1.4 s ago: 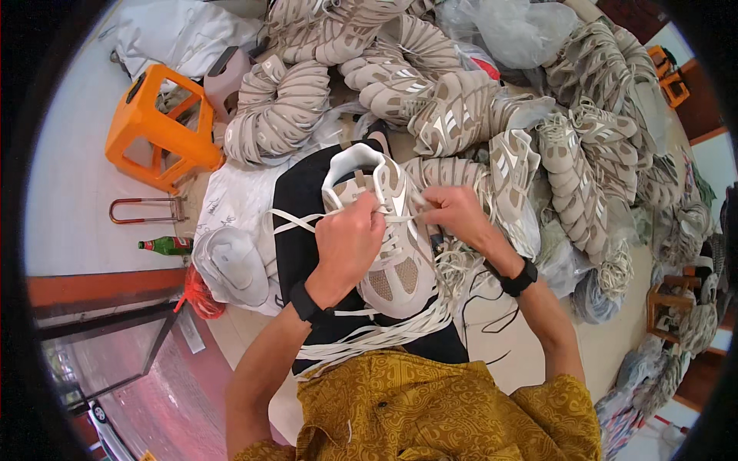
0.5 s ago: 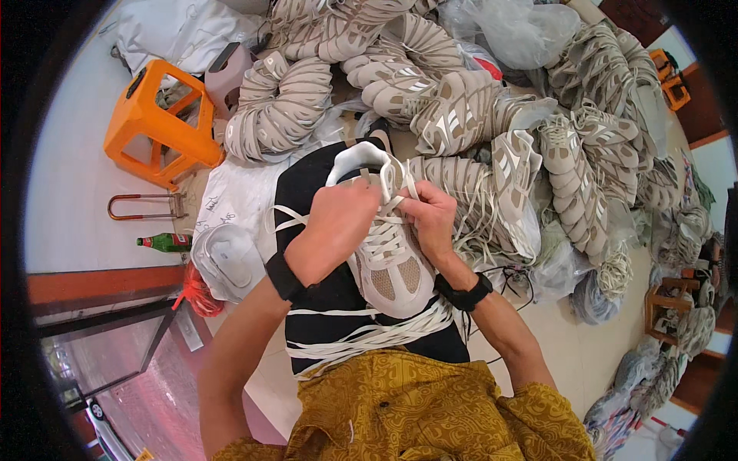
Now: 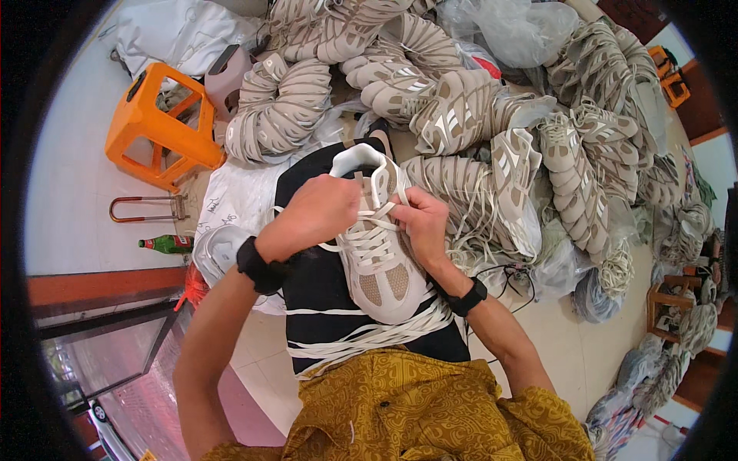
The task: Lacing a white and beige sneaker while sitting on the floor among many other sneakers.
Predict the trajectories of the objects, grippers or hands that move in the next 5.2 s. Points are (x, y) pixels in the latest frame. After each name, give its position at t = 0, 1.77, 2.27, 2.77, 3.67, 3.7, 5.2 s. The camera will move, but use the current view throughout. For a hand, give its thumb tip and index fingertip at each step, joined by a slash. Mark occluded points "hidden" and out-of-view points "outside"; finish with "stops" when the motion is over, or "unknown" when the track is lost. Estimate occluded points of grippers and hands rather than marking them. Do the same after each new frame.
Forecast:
cream flat shoelace: (372, 222) (466, 145) (369, 208) (352, 213) (388, 205) (387, 205) (373, 210)
left hand: (350, 201)/(346, 201) (428, 172)/(431, 169) (337, 215)/(343, 195) (163, 238)/(147, 198) (218, 231)/(217, 217) (262, 241)/(261, 228) (288, 219)/(286, 218)

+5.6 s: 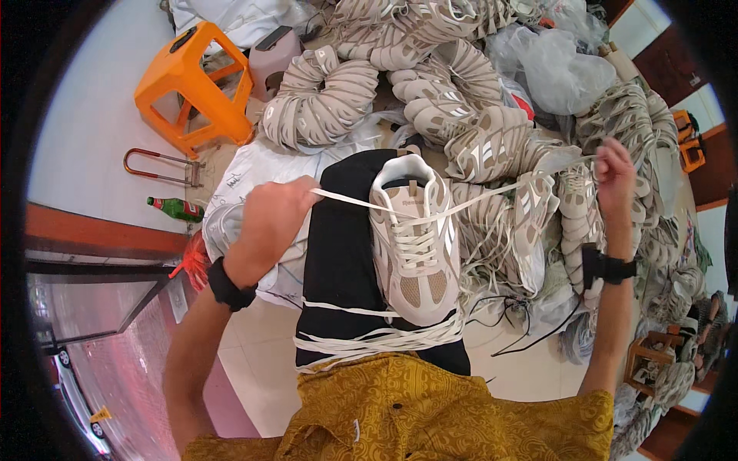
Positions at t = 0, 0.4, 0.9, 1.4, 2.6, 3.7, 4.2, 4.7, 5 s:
cream flat shoelace: (415, 221) (418, 220) (429, 219) (414, 221) (407, 230) (416, 234) (427, 235) (424, 234) (422, 225)
left hand: (310, 204)/(307, 198) (220, 166)/(234, 152) (143, 208)/(148, 204) (372, 206)/(374, 202) (376, 225)/(379, 224) (405, 217)/(406, 216) (424, 216)/(425, 219) (415, 216)/(408, 219) (404, 228)/(407, 234)
right hand: (610, 152)/(607, 139) (663, 164)/(659, 150) unknown

